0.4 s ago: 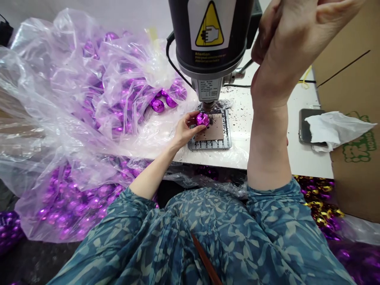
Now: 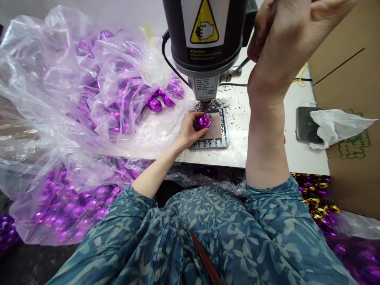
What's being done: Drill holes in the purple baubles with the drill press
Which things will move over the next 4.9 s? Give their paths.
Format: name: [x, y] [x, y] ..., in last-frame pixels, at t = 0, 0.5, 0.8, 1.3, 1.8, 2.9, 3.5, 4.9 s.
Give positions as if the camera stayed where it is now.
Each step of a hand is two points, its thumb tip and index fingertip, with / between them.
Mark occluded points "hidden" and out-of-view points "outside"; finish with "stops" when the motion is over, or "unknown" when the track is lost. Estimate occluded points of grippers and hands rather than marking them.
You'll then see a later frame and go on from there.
drill press feed lever: [244, 63] [243, 64] [242, 67] [239, 75] [240, 80] [241, 68] [240, 66] [240, 71]
purple faceted bauble: [204, 122] [207, 123] [207, 122] [207, 122] [207, 123] [206, 181] hidden hidden
purple faceted bauble: [155, 105] [155, 105] [155, 105] [155, 105] [155, 105] [155, 105] [158, 97] [205, 121]
left hand: [207, 129]/[203, 114] [211, 130]/[205, 115] [211, 130]/[205, 115] [211, 131]/[204, 116] [211, 130]/[205, 115] [207, 182]/[208, 174] [164, 100]/[158, 95] [209, 130]/[203, 116]
right hand: outside/[293, 14] outside/[281, 10] unknown

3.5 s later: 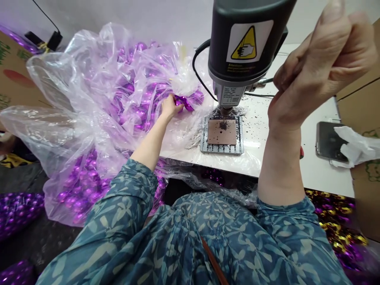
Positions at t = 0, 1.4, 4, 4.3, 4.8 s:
purple faceted bauble: [178, 102] [222, 128] hidden hidden hidden
purple faceted bauble: [189, 106] [189, 106] [189, 106] [188, 105] [189, 119]
left hand: [183, 105]/[178, 100] [224, 137]/[219, 123] [200, 144]/[201, 140] [190, 106]/[187, 104] [183, 107]/[192, 116]
right hand: outside/[302, 61] [322, 30]/[295, 66] [313, 6]/[302, 35] outside/[306, 46] [319, 6]/[299, 49]

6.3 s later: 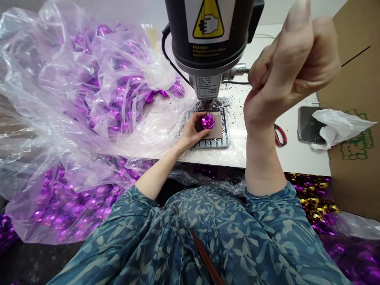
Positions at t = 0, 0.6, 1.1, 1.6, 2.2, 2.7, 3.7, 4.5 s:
drill press feed lever: [244, 70] [245, 78] [245, 72] [246, 67] [244, 63] [244, 64] [248, 67] [245, 73]
purple faceted bauble: [208, 122] [208, 121] [208, 122] [208, 174] hidden hidden hidden hidden
purple faceted bauble: [163, 93] [163, 93] [163, 93] [163, 93] [165, 95] [164, 106] [204, 120] [208, 122]
left hand: [212, 131]/[206, 115] [212, 131]/[206, 115] [213, 130]/[205, 114] [206, 182]/[215, 183] [170, 97]/[170, 93] [169, 111]/[165, 98] [207, 125]/[201, 114] [210, 130]/[205, 115]
right hand: [302, 16]/[260, 70] [265, 82]/[263, 107] [285, 19]/[273, 82] outside/[270, 28] unknown

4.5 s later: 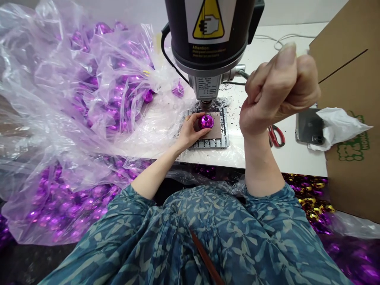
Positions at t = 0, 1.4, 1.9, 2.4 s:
drill press feed lever: [244, 74] [245, 68] stops
purple faceted bauble: [207, 122] [207, 173] hidden hidden
purple faceted bauble: [178, 90] [178, 90] [178, 90] [164, 97]
left hand: [209, 130]/[204, 115] [203, 181]/[210, 179] [167, 94]/[163, 92] [169, 92]/[165, 93]
right hand: [283, 55]/[266, 94] outside/[273, 36] unknown

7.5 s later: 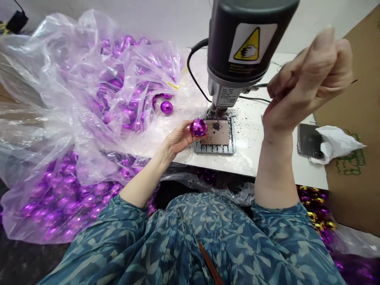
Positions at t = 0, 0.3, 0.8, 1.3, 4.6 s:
purple faceted bauble: [198, 127] [202, 126] [209, 124] [213, 127] hidden
purple faceted bauble: [167, 107] [167, 107] [167, 107] [167, 107] [206, 129]
left hand: [197, 119]/[199, 121] [200, 121]/[199, 118] [213, 128]/[205, 117] [218, 134]/[211, 122] [206, 131]/[202, 124]
right hand: [329, 35]/[293, 79] [325, 41]/[282, 77] [328, 42]/[275, 63] [326, 40]/[285, 76] [313, 36]/[294, 70]

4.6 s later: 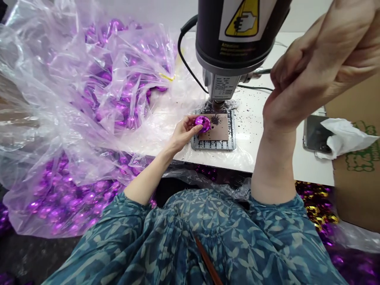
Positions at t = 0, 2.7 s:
purple faceted bauble: [202, 124] [217, 121]
left hand: [203, 126]/[200, 119] [219, 131]/[212, 117]
right hand: outside/[306, 48] [311, 27]/[280, 43]

